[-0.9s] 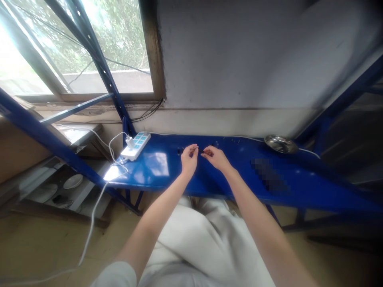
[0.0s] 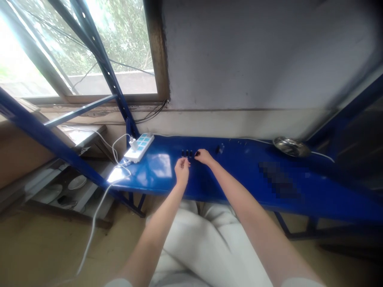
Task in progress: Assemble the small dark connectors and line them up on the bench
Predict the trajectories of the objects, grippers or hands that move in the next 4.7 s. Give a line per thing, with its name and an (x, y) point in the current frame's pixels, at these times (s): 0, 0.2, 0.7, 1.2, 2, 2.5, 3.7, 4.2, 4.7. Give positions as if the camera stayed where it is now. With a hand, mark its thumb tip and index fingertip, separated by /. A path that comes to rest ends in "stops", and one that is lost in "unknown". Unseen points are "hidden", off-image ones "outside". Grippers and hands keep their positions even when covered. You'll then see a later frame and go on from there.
left hand: (187, 159)/(188, 160) (187, 160)/(188, 161) (187, 160)/(188, 161) (187, 160)/(188, 160) (187, 161)/(188, 161) (188, 161)/(189, 161) (217, 160)/(220, 147) (218, 153)/(221, 151) (219, 154)/(220, 153)
right hand: (196, 158)/(195, 158) (196, 158)/(194, 158) (195, 159)/(194, 157) (194, 160)/(194, 158) (206, 158)/(206, 156) (219, 154)/(222, 153) (226, 158)/(227, 158) stops

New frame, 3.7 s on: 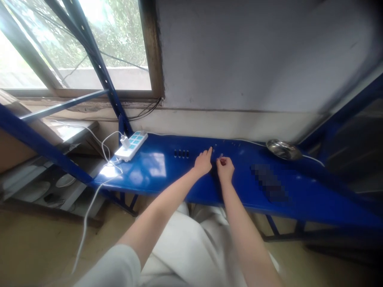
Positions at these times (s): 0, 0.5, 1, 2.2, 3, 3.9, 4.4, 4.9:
small dark connector: (175, 153) (175, 153) (175, 153) (175, 153) (175, 153) (173, 160) hidden hidden
small dark connector: hidden hidden (208, 156) (208, 163) (191, 155) (193, 158) (190, 157) (189, 162)
small clear tube insert: (221, 157) (221, 156) (218, 159) (206, 161) hidden hidden hidden hidden
left hand: (209, 162)/(212, 148) (210, 154)/(214, 152) (211, 156)/(211, 155) (193, 160)/(194, 164) (184, 161)/(186, 167) (173, 157)/(174, 154) (185, 161)/(182, 152) (187, 160)/(186, 151)
right hand: (218, 160)/(219, 160) (218, 159)/(219, 160) (216, 160)/(217, 162) (206, 162)/(205, 161) (190, 159)/(191, 159) (193, 163)/(191, 157) (193, 161)/(189, 154) (215, 153)/(217, 152)

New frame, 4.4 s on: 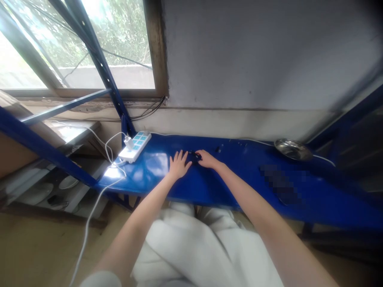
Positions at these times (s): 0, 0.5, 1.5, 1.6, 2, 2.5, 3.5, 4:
small dark connector: hidden hidden hidden hidden (207, 147) (203, 149) (207, 155) (208, 156)
left hand: (191, 162)/(188, 152) (194, 161)/(192, 151) (214, 151)/(214, 150) (213, 151)/(212, 151) (209, 148)/(209, 148) (207, 149)/(207, 148) (207, 154)/(207, 152) (183, 161)/(185, 162)
right hand: (199, 162)/(194, 154) (222, 153)/(224, 151) (218, 152)/(221, 150) (218, 152)/(220, 150) (217, 152)/(216, 153) (215, 154)/(214, 157) (210, 155)/(211, 158) (205, 159)/(204, 158)

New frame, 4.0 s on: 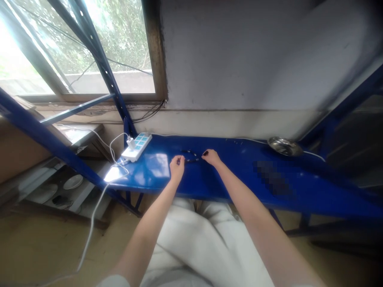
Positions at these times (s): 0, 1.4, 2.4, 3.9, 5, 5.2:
left hand: (182, 158)/(184, 159) (179, 159)/(181, 161) (178, 160)/(181, 162) (177, 159)/(180, 162) (203, 156)/(204, 152) (204, 155)/(205, 152)
right hand: (203, 157)/(202, 156) (208, 155)/(207, 152) (218, 162)/(217, 161) (199, 154)/(198, 153) (215, 149)/(212, 163) (215, 150)/(214, 163)

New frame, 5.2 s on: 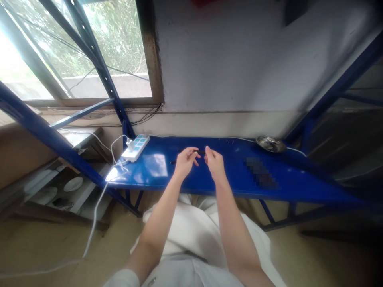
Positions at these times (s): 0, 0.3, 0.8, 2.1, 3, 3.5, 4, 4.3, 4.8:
small dark connector: (199, 154) (199, 152) (199, 153) (189, 151) (193, 152) (184, 156) hidden hidden hidden
small clear tube insert: hidden hidden hidden (200, 152) (197, 150) (203, 150) (217, 145) (213, 142) (212, 143)
left hand: (197, 152)/(198, 150) (196, 151)/(197, 151) (195, 149)/(194, 161) (186, 145)/(188, 151) (193, 148)/(196, 152) (183, 152)/(187, 154) (180, 158)/(182, 161) stops
right hand: (207, 147)/(207, 159) (206, 147)/(206, 160) (205, 148)/(207, 161) (206, 149)/(204, 160) (193, 156)/(193, 157) (196, 155)/(198, 156) (211, 148)/(212, 151) stops

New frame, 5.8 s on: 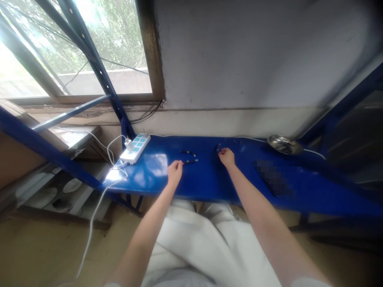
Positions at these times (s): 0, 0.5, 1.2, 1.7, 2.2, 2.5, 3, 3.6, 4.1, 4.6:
small clear tube insert: hidden hidden hidden hidden hidden (200, 158) (192, 158) (198, 155) (199, 156) (214, 153)
left hand: (181, 162)/(184, 165) (180, 162)/(183, 166) (180, 162)/(183, 166) (192, 157)/(183, 144) (196, 158)/(197, 156) (187, 153)/(188, 157) (192, 157)/(193, 160) (194, 155)/(196, 157) (197, 156)/(198, 155) (183, 161)/(184, 163)
right hand: (221, 154)/(220, 150) (197, 162)/(194, 158) (198, 162)/(196, 163) (203, 159)/(201, 159) (203, 161)/(200, 160) (206, 161)/(204, 160) (195, 160)/(193, 160) (195, 161)/(195, 161) (196, 162)/(196, 162) (212, 155)/(213, 155)

